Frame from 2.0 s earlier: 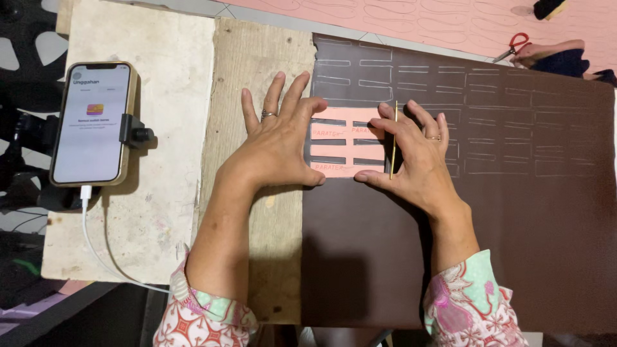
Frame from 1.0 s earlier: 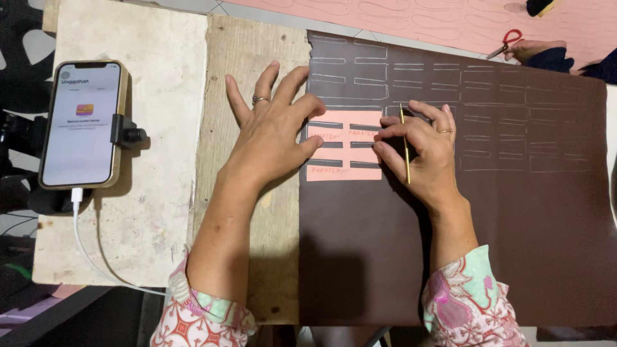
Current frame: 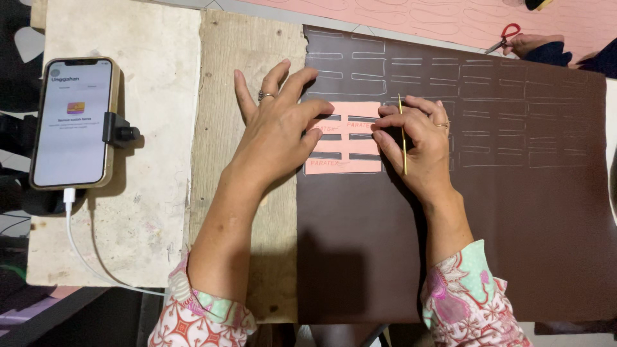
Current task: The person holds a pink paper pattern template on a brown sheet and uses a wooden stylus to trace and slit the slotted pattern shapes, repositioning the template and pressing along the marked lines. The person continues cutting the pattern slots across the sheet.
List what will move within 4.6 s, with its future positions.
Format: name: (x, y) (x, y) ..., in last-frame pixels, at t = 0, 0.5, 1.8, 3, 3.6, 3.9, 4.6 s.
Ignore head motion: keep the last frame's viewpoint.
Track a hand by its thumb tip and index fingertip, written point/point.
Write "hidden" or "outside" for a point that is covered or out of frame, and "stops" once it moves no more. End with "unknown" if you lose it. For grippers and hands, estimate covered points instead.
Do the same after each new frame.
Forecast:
pink slotted paper template: (344, 137) (345, 138) (344, 134) (301, 142) stops
thin golden stylus: (402, 134) (403, 136) (404, 131) (307, 151) stops
left hand: (317, 129)/(329, 117) (326, 128)/(340, 120) (328, 169)/(338, 116) (285, 176)/(297, 118) (289, 173)/(300, 121) (273, 139)/(301, 121) (275, 127)/(302, 123)
right hand: (375, 134)/(381, 126) (376, 139)/(380, 128) (374, 166)/(377, 119) (300, 152)/(292, 149) (299, 151)/(288, 147) stops

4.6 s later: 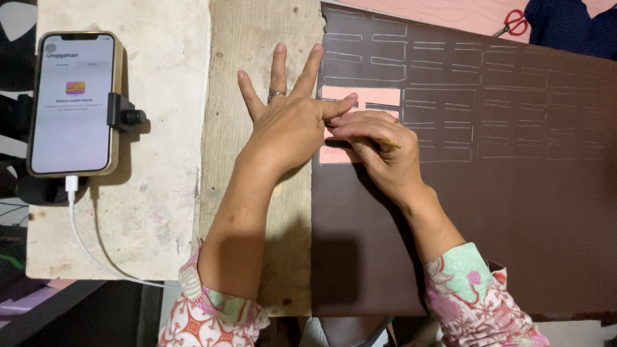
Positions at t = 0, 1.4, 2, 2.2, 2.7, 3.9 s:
pink slotted paper template: (361, 124) (348, 126) (359, 126) (362, 125) (360, 128) (510, 98)
thin golden stylus: (364, 137) (358, 127) (373, 122) (393, 118) (451, 103) (566, 98)
left hand: (325, 110)/(354, 106) (316, 119)/(345, 107) (319, 124)/(354, 105) (313, 123)/(357, 103) (327, 103)/(340, 74) (334, 67)/(329, 40)
right hand: (348, 133)/(340, 130) (340, 130)/(334, 124) (358, 125)/(351, 123) (376, 122)/(370, 119) (471, 90)/(437, 72) (505, 101)/(563, 93)

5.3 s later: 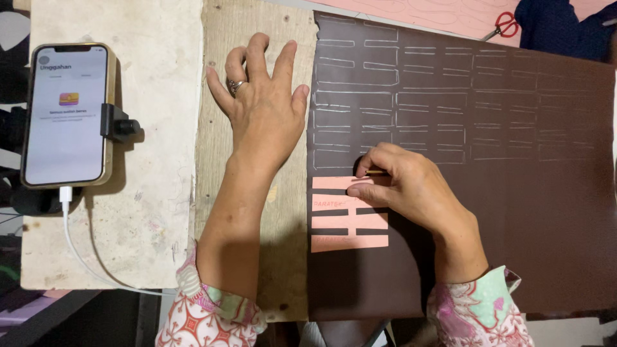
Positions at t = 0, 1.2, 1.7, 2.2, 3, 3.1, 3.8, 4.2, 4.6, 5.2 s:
pink slotted paper template: (350, 213) (356, 237) (356, 237) (361, 196) (364, 195) (370, 195) (361, 188) (363, 184) (368, 186) (371, 181)
thin golden stylus: (384, 173) (519, 207) (513, 158) (410, 194) (478, 177) (495, 180) (500, 144) (436, 111) (469, 97) (398, 125)
left hand: (305, 91)/(291, 52) (298, 101)/(285, 56) (334, 140)/(313, 65) (321, 211)/(336, 91) (410, 225)/(416, 199) (407, 250)/(419, 192) (394, 224)/(393, 172) (391, 219)/(390, 166) (417, 217)/(410, 172) (427, 232)/(415, 169)
right hand: (351, 191)/(364, 176) (483, 197)/(514, 167) (474, 161)/(502, 138) (374, 236)/(385, 192) (441, 196)/(463, 165) (458, 193)/(481, 158) (499, 139)/(479, 114) (435, 103)/(418, 92) (477, 92)/(464, 73) (385, 128)/(384, 116)

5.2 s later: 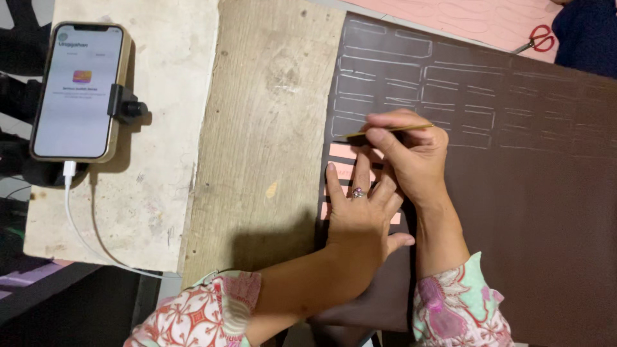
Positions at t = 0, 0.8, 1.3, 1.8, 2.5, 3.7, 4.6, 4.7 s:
thin golden stylus: (387, 131) (366, 147) (363, 149) (364, 150) (369, 143) (415, 133) (449, 130) (454, 130)
left hand: (408, 239)/(403, 176) (400, 243)/(376, 189) (400, 241)/(371, 194) (400, 242)/(372, 196) (402, 243)/(377, 203) (406, 240)/(389, 174) (407, 242)/(405, 165) (406, 243)/(404, 166)
right hand: (374, 133)/(373, 120) (351, 144)/(347, 140) (347, 149)/(343, 145) (347, 150)/(342, 150) (354, 142)/(350, 141) (399, 132)/(398, 128) (435, 130)/(434, 126) (439, 129)/(439, 126)

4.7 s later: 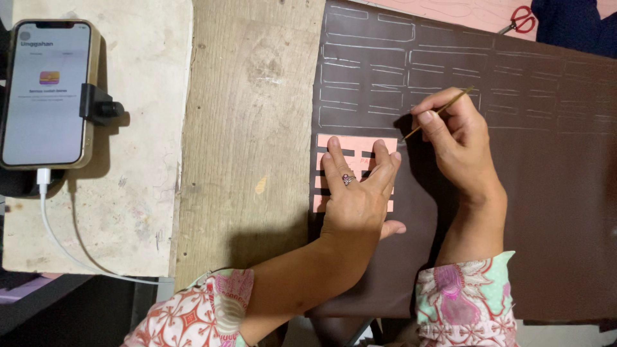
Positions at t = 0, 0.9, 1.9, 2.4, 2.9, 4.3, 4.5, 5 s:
pink slotted paper template: (356, 174) (353, 175) (342, 175) (343, 175) (346, 177) (346, 182) stops
thin golden stylus: (438, 113) (431, 95) (345, 145) (365, 141) (412, 125) (416, 168) (421, 165) (431, 164)
left hand: (397, 228)/(391, 152) (341, 133)/(352, 125) (325, 145)/(322, 63) (332, 151)/(339, 81) (332, 149)/(352, 150) (341, 159)/(352, 162) (339, 160)/(353, 162) (342, 167)/(353, 163)
right hand: (423, 112)/(422, 109) (427, 90)/(427, 78) (331, 144)/(326, 144) (352, 142)/(347, 142) (392, 125)/(394, 120) (400, 158)/(399, 159) (409, 156)/(407, 157) (414, 157)/(418, 153)

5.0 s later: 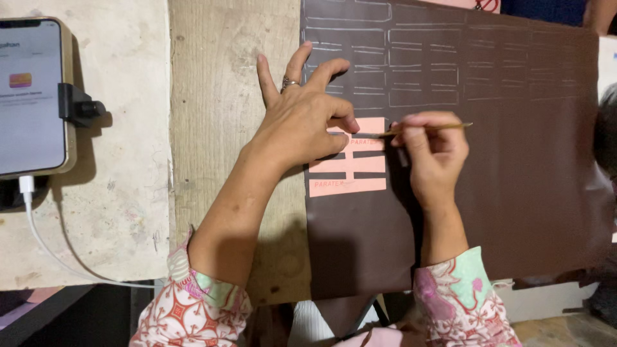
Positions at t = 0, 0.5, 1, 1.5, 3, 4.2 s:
thin golden stylus: (426, 129) (399, 133) (399, 132) (406, 134) (434, 124) (433, 132)
left hand: (341, 142)/(352, 137) (346, 142)/(351, 138) (350, 141)/(358, 140) (350, 138)/(356, 143) (348, 138)/(388, 131) (350, 143)/(386, 134)
right hand: (409, 125)/(413, 120) (386, 131)/(385, 128) (385, 131)/(382, 127) (393, 129)/(390, 128) (419, 120)/(420, 114) (419, 127)/(419, 123)

